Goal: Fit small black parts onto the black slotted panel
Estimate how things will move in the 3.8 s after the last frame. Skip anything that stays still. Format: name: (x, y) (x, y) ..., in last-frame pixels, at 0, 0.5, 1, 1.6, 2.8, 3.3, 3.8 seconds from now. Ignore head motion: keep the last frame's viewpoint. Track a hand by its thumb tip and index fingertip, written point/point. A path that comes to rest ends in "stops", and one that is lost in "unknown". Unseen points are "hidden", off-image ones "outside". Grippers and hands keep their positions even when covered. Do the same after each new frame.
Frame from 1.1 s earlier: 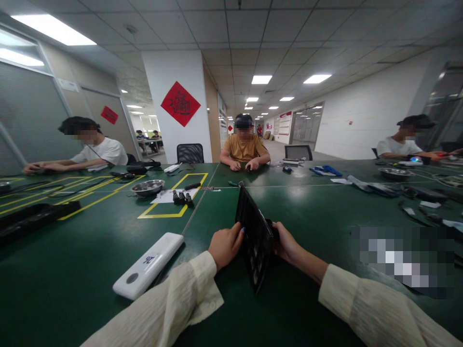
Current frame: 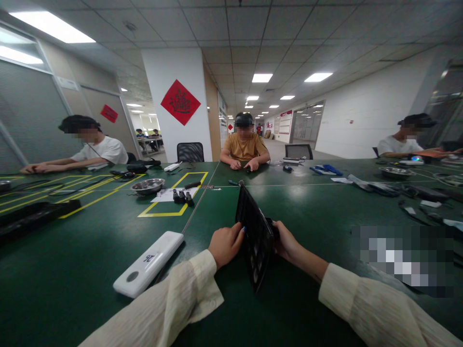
glossy black slotted panel: (255, 237) (255, 237) (255, 238) (254, 238) (242, 236) (242, 234) (246, 234)
small black bracket with clear film: (273, 232) (273, 232) (273, 233) (273, 232) (261, 224) (256, 211) (259, 212)
right hand: (271, 225)/(265, 232) (271, 225)/(265, 232) (271, 225)/(264, 233) (269, 224)/(264, 233) (262, 223)/(264, 214) (252, 214)/(255, 200) (255, 215)/(258, 200)

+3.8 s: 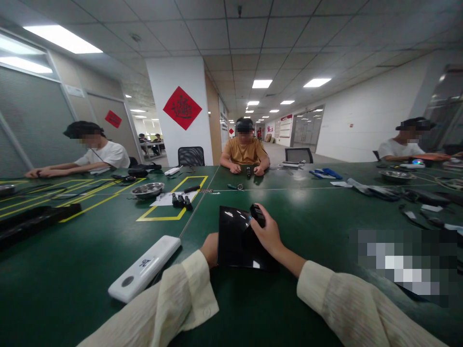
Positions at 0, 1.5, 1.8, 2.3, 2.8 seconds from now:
glossy black slotted panel: (244, 239) (252, 233) (258, 231) (290, 207) (327, 207)
small black bracket with clear film: (257, 216) (253, 215) (258, 213) (290, 198) (328, 197)
left hand: (237, 248)/(235, 247) (222, 220)/(223, 222) (224, 222)/(224, 223) (226, 225)/(227, 226) (229, 226)/(229, 228)
right hand: (252, 219)/(255, 205) (230, 263)/(224, 248) (232, 262)/(230, 244) (280, 221)/(276, 215) (314, 213)/(309, 209)

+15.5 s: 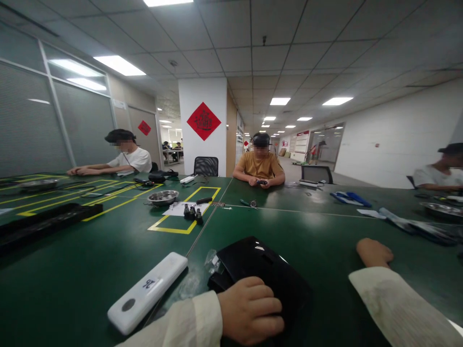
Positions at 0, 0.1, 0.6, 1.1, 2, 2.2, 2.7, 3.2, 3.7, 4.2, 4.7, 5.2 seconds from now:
glossy black slotted panel: (262, 273) (262, 274) (261, 276) (259, 274) (260, 285) (258, 283) (258, 280) (257, 276) (265, 273) (272, 280) (277, 270) (281, 279)
small black bracket with clear film: (218, 279) (218, 279) (218, 279) (218, 279) (218, 279) (218, 279) (218, 279) (218, 279) (218, 279) (218, 279) (233, 279) (236, 256)
left hand: (275, 337)/(279, 326) (275, 335)/(279, 325) outside/(279, 324) outside/(275, 313) (220, 236)/(221, 235) (221, 237)/(222, 236) unknown

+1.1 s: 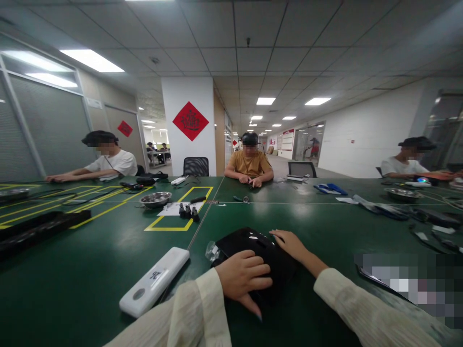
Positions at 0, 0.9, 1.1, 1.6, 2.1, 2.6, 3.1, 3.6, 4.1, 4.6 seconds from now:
glossy black slotted panel: (255, 255) (256, 262) (254, 261) (254, 259) (253, 256) (260, 253) (265, 258) (269, 250) (273, 257) (257, 283)
small black bracket with clear film: (217, 261) (217, 261) (217, 261) (217, 261) (217, 261) (217, 261) (217, 261) (235, 254) (236, 235) (246, 235)
left hand: (264, 329)/(270, 284) (217, 229)/(218, 228) (218, 230)/(219, 230) unknown
right hand: (275, 235)/(268, 231) (258, 255)/(253, 243) (257, 258)/(252, 244) (260, 249)/(254, 235) (263, 244)/(262, 230) (265, 239)/(265, 226) (273, 241)/(268, 229) (280, 231)/(279, 222) (282, 235)/(287, 220) (266, 250)/(272, 222)

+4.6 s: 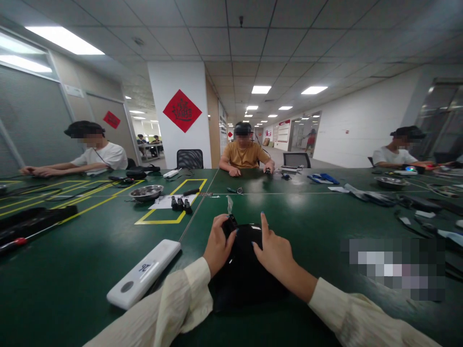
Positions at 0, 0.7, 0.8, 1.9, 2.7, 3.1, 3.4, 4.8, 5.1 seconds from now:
small black bracket with clear film: (230, 227) (243, 234) (243, 231) (243, 230) (252, 231) (251, 230) (248, 229) (255, 232) (255, 230)
left hand: (233, 231)/(227, 218) (239, 239)/(238, 224) (236, 235)/(237, 223) (227, 225)/(235, 253) (244, 240)/(241, 227) (243, 244)/(240, 228) (241, 243)/(238, 229) (231, 236)/(235, 236) (231, 237)/(235, 236)
right hand: (257, 240)/(263, 213) (247, 244)/(249, 220) (252, 238)/(253, 217) (252, 234)/(255, 214) (257, 230)/(260, 217) (265, 227)/(266, 210) (265, 225)/(260, 214) (255, 231)/(252, 219) (258, 230)/(251, 222)

